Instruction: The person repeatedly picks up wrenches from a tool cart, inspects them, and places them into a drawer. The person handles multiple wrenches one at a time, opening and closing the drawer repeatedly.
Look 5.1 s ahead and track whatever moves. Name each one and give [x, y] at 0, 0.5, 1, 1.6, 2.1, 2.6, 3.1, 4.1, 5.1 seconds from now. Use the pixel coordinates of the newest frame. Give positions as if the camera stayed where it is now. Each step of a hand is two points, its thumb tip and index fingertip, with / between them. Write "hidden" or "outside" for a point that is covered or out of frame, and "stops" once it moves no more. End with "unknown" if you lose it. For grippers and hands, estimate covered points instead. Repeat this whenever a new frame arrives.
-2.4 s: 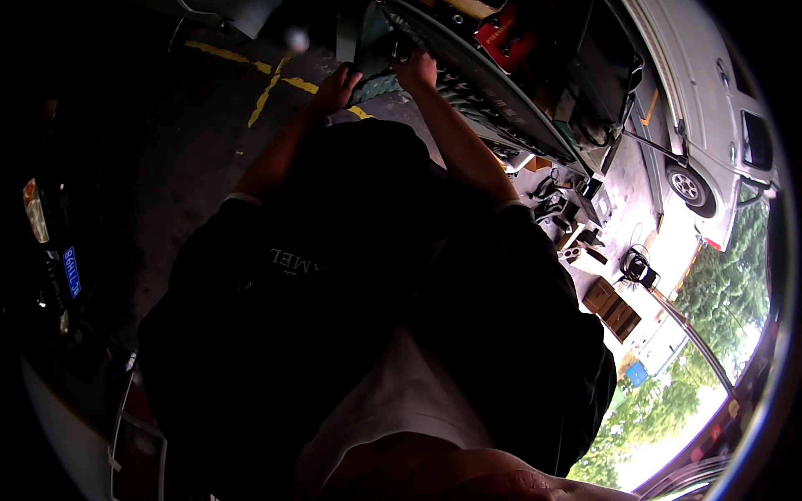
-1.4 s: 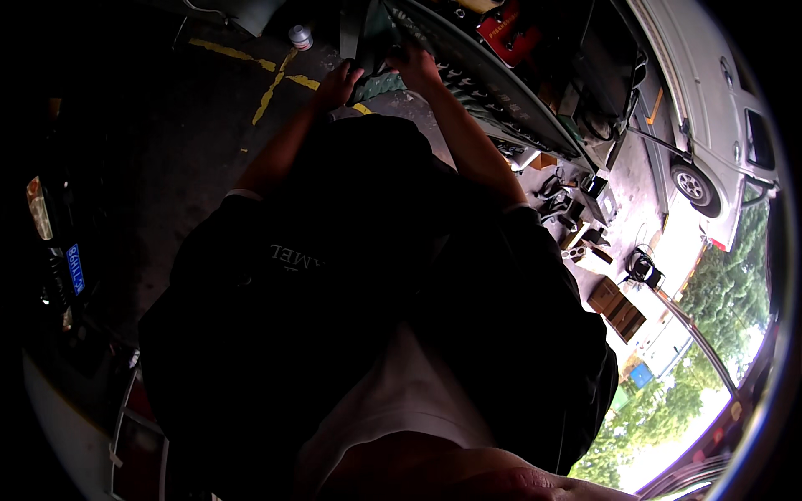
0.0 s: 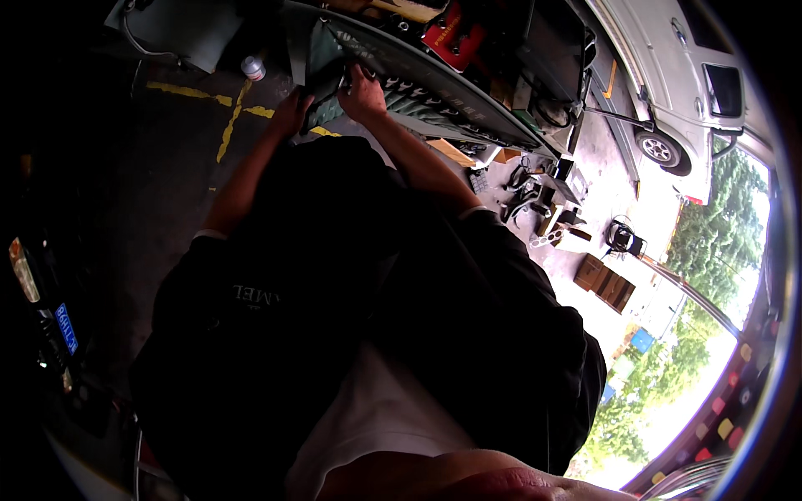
green fabric wrench roll: [407, 90] [369, 67] [354, 65] stops
short steel combination wrench: hidden hidden hidden hidden hidden [358, 104] [357, 106] [343, 99] [321, 89]
left hand: [311, 95]/[306, 91] [312, 94]/[308, 92] [310, 93]/[306, 90] [289, 95]/[288, 93] [316, 87]/[321, 88] [329, 106]/[342, 108] [329, 109]/[341, 111] [338, 111]/[343, 119] [299, 80]/[306, 83]
right hand: [339, 92]/[348, 64] [443, 67]/[445, 65] [505, 72]/[511, 80] [500, 64]/[517, 74] [490, 95]/[485, 94] [398, 99]/[386, 102] [402, 101]/[386, 101] [347, 82]/[340, 81] [350, 84]/[340, 91]

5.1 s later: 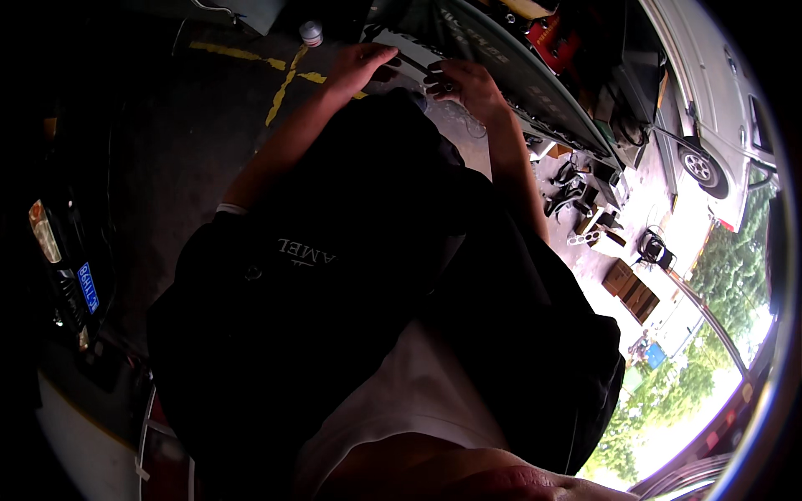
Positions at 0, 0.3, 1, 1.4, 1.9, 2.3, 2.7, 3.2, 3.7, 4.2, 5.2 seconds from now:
green fabric wrench roll: [489, 65] [489, 65] [489, 65] [489, 65] [501, 72] [506, 84] [502, 89] [506, 95] [505, 97] [504, 97] [497, 96]
short steel combination wrench: [415, 64] [419, 62] [415, 63] [420, 91] [460, 96] [473, 100] [446, 70] [428, 67] [419, 70] [412, 72] hidden
left hand: [393, 50]/[397, 54] [394, 47]/[398, 51] [388, 48]/[392, 51] [409, 61]/[413, 58] [408, 36]/[393, 13] [402, 54]/[385, 53] [396, 58]/[390, 51] [400, 59]/[396, 53] [400, 59]/[396, 55] [401, 60]/[397, 54] [401, 61]/[389, 61]
right hand: [447, 64]/[432, 68] [453, 72]/[442, 68] [457, 73]/[442, 68] [434, 83]/[419, 81] [467, 98]/[461, 91] [485, 99]/[479, 96] [456, 72]/[458, 63] [438, 62]/[440, 49] [433, 61]/[436, 44] [427, 61]/[427, 46] [401, 84]/[395, 69]

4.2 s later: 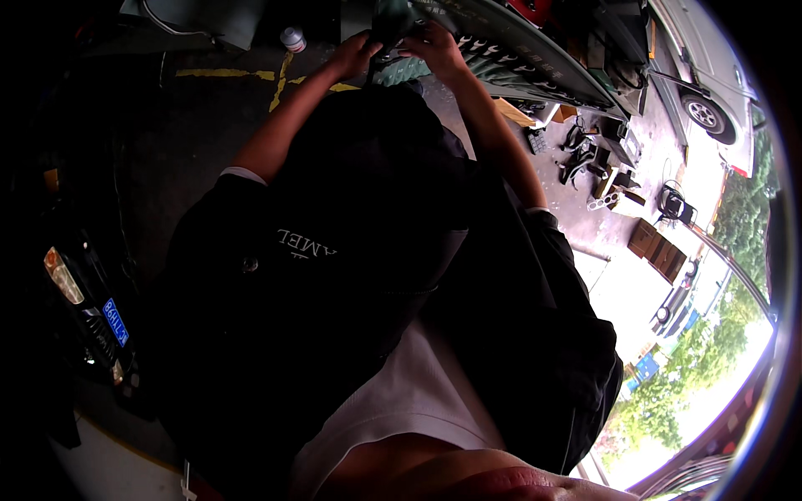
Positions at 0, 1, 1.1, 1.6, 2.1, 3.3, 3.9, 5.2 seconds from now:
green fabric wrench roll: [486, 53] [480, 53] [483, 55] [480, 55] [483, 57] [482, 52] [478, 41] [467, 33]
left hand: [382, 44]/[377, 39] [382, 45]/[372, 47] [385, 45]/[373, 48] [386, 43]/[370, 47] [386, 43]/[377, 45] [384, 39]/[377, 41] [378, 29]/[365, 22] [399, 31]/[405, 25]
right hand: [407, 39]/[405, 25] [386, 67]/[378, 54] [389, 68]/[383, 55] [392, 71]/[385, 60] [386, 74]/[385, 61] [394, 47]/[398, 37] [411, 60]/[409, 54] [485, 33]/[486, 27]

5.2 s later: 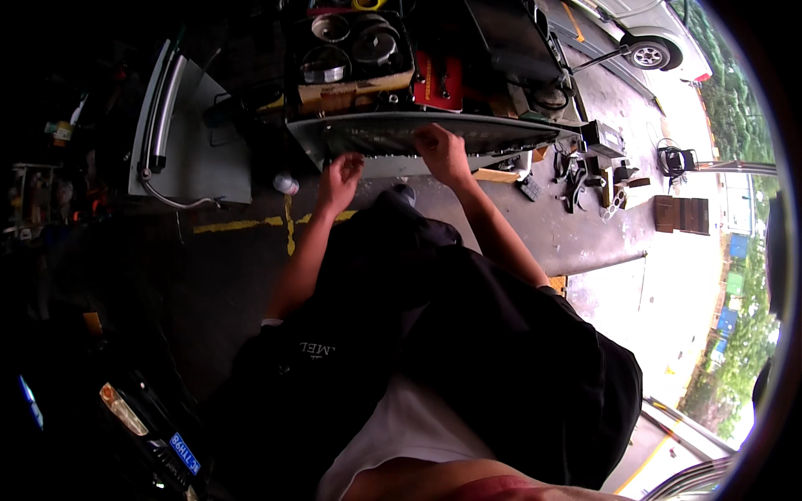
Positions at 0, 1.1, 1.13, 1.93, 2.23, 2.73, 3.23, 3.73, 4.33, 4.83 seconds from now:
long steel combination wrench: hidden hidden hidden [431, 85] [430, 93] [457, 164] [452, 255] [445, 272] stops
left hand: [359, 168]/[362, 160] [365, 182]/[369, 177] [365, 183]/[369, 177] [371, 196]/[376, 190] [384, 196]/[388, 191] [419, 208]/[425, 203] [440, 260]/[446, 241] [427, 271]/[434, 257] [432, 270]/[437, 262] [427, 271]/[432, 264]
right hand: [420, 141]/[419, 135] [425, 77]/[433, 74] [425, 77]/[433, 74] [439, 87]/[437, 101] [448, 108]/[443, 115] [478, 194]/[471, 196] [483, 274]/[471, 274] [474, 281]/[463, 282] [478, 277]/[465, 273] [473, 282]/[463, 277]

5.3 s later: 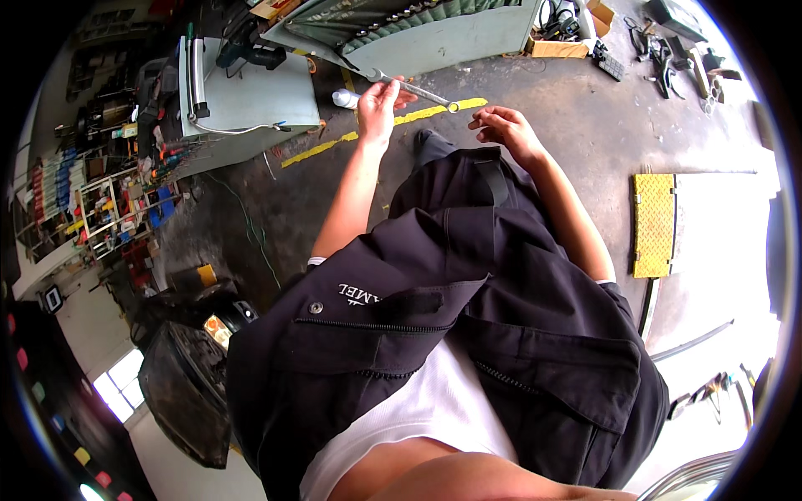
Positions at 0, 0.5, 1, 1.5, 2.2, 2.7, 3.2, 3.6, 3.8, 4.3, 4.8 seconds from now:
long steel combination wrench: [416, 90] [373, 36] [370, 15] hidden hidden hidden hidden hidden hidden hidden hidden
medium steel combination wrench: outside outside outside outside outside outside outside outside outside [357, 6] [334, 47]
left hand: [394, 83]/[402, 81] [365, 33]/[366, 29] [365, 17]/[362, 12] [381, 23]/[379, 21] [396, 31]/[391, 27] [371, 21]/[366, 7] [336, 11]/outside [339, 9]/[335, 1] [349, 12]/[348, 4] [335, 24]/[356, 19] [315, 62]/[334, 57]
right hand: [484, 113]/[476, 117] [502, 107]/[495, 109] [495, 92]/[488, 94] [456, 71]/[451, 74] [423, 28]/[421, 34] outside outside outside outside outside [363, 20]/[367, 34]

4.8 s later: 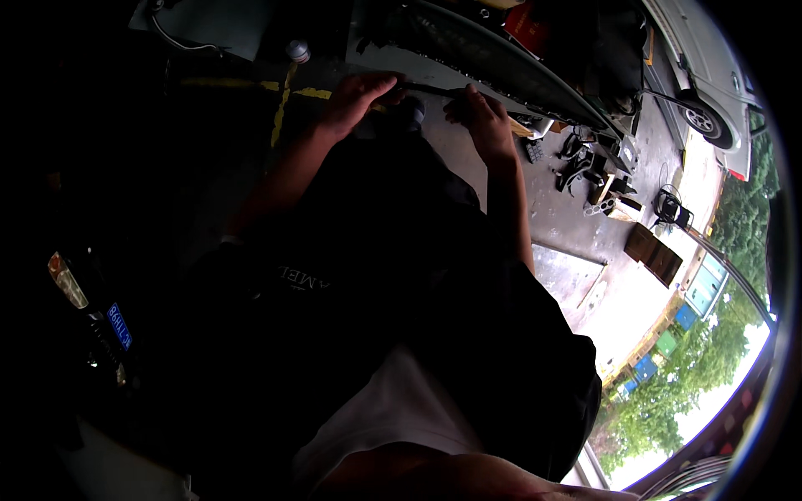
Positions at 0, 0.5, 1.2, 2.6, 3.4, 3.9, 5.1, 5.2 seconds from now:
medium steel combination wrench: [429, 89] [420, 118] [385, 228] [407, 45] hidden hidden hidden hidden
left hand: [392, 78]/[403, 80] [383, 105]/[395, 105] [362, 213]/[367, 207] [408, 51]/[410, 51] [406, 54]/[411, 52] [446, 55]/[462, 43] [436, 52]/[452, 38] [437, 55]/[450, 45]
right hand: [473, 89]/[455, 94] [467, 128]/[454, 122] [416, 239]/[406, 228] [443, 162]/[438, 156] [462, 128]/[456, 122] [526, 53]/[530, 49] [534, 42]/[539, 43] [540, 47]/[539, 48]

